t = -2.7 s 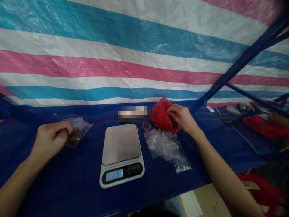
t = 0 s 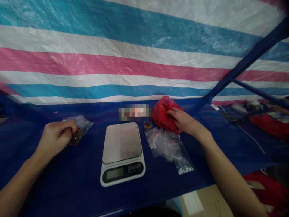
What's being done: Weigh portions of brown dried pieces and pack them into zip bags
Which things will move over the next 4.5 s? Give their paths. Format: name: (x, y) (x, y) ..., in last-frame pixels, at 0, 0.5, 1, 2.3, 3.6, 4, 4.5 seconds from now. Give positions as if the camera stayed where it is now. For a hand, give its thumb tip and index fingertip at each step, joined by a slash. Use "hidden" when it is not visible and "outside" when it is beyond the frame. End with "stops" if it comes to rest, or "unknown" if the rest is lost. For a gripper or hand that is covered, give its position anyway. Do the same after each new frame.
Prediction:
right hand: (175, 119)/(165, 115) (173, 111)/(168, 111) (153, 121)/(148, 122) (173, 113)/(169, 115) (176, 121)/(166, 115) (174, 113)/(170, 115) (146, 122)/(144, 121)

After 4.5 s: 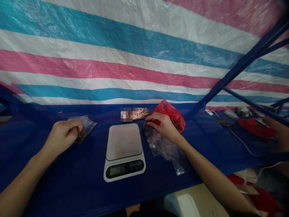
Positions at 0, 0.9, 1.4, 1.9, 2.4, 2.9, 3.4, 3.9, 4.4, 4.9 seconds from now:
small clear plastic cup: (147, 127) (147, 127) (147, 127) (147, 127) (147, 127) (147, 127) (147, 127) (125, 137) (124, 139) (124, 139)
right hand: (147, 123)/(145, 122) (151, 121)/(145, 121) (150, 128)/(148, 123) (150, 124)/(148, 124) (156, 179)/(149, 180) (148, 180)/(143, 178) (145, 132)/(142, 117) (122, 141)/(114, 124) (170, 134)/(169, 133) (168, 136)/(169, 137)

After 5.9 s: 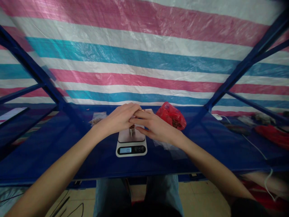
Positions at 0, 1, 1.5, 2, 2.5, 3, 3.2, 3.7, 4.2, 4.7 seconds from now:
small clear plastic cup: (132, 130) (130, 119) (141, 107) (154, 116) (151, 121) hidden hidden hidden hidden (150, 122)
small clear zip bag: (147, 112) (124, 120) (116, 115) (115, 116) (126, 119) (142, 122) (141, 121) (142, 124) (140, 127) (118, 109)
left hand: (134, 118)/(140, 115) (127, 123)/(129, 119) (125, 114)/(125, 112) (122, 109)/(120, 112) (130, 112)/(128, 115) (140, 112)/(140, 119) (138, 112)/(139, 118) (142, 115)/(142, 119) (145, 118)/(144, 122) (117, 99)/(117, 105)
right hand: (137, 127)/(127, 125) (128, 123)/(128, 115) (142, 104)/(137, 100) (155, 111)/(151, 111) (149, 120)/(150, 119) (145, 113)/(145, 119) (146, 114)/(146, 120) (143, 115)/(143, 121) (143, 116)/(144, 122) (161, 106)/(162, 112)

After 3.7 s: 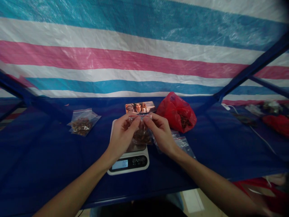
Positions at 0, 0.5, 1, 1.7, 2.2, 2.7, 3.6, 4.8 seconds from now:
small clear zip bag: (142, 131) (139, 138) (90, 124) (90, 118) (96, 119) stops
left hand: (141, 117)/(142, 123) (146, 123)/(144, 128) (96, 96)/(98, 104) (89, 106)/(93, 106) (92, 106)/(97, 108) (95, 107)/(99, 109) (96, 108)/(100, 111) (95, 110)/(99, 111)
right hand: (143, 118)/(143, 126) (143, 121)/(144, 129) (171, 104)/(172, 111) (176, 118)/(165, 114) (179, 107)/(175, 108) (159, 115)/(156, 116) (152, 119)/(148, 115) (158, 119)/(157, 119)

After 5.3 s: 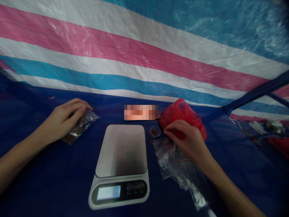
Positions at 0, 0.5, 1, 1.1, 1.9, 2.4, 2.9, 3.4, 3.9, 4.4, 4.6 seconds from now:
left hand: (86, 108)/(92, 111) (89, 110)/(94, 112) (90, 110)/(95, 113) (90, 109)/(96, 112) (87, 107)/(93, 107) (84, 107)/(89, 105) (80, 105)/(87, 105) (82, 106)/(88, 106) (83, 108)/(90, 107) stops
right hand: (164, 132)/(164, 133) (153, 143)/(148, 141) (162, 134)/(158, 135) (162, 129)/(158, 130) (189, 129)/(178, 124) (187, 132)/(183, 133) (188, 127)/(183, 131) (192, 120)/(190, 118) (155, 133)/(155, 131) stops

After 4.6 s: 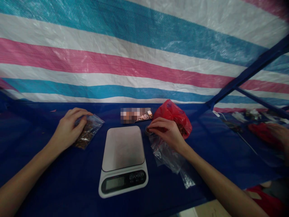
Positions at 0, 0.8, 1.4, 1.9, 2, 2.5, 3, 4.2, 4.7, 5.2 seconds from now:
right hand: (149, 130)/(147, 130) (147, 129)/(146, 129) (179, 126)/(175, 127) (181, 133)/(175, 128) (180, 134)/(175, 130) (176, 129)/(170, 128) (179, 122)/(174, 123) (177, 117)/(173, 117) (175, 128)/(172, 130) (181, 114)/(179, 113)

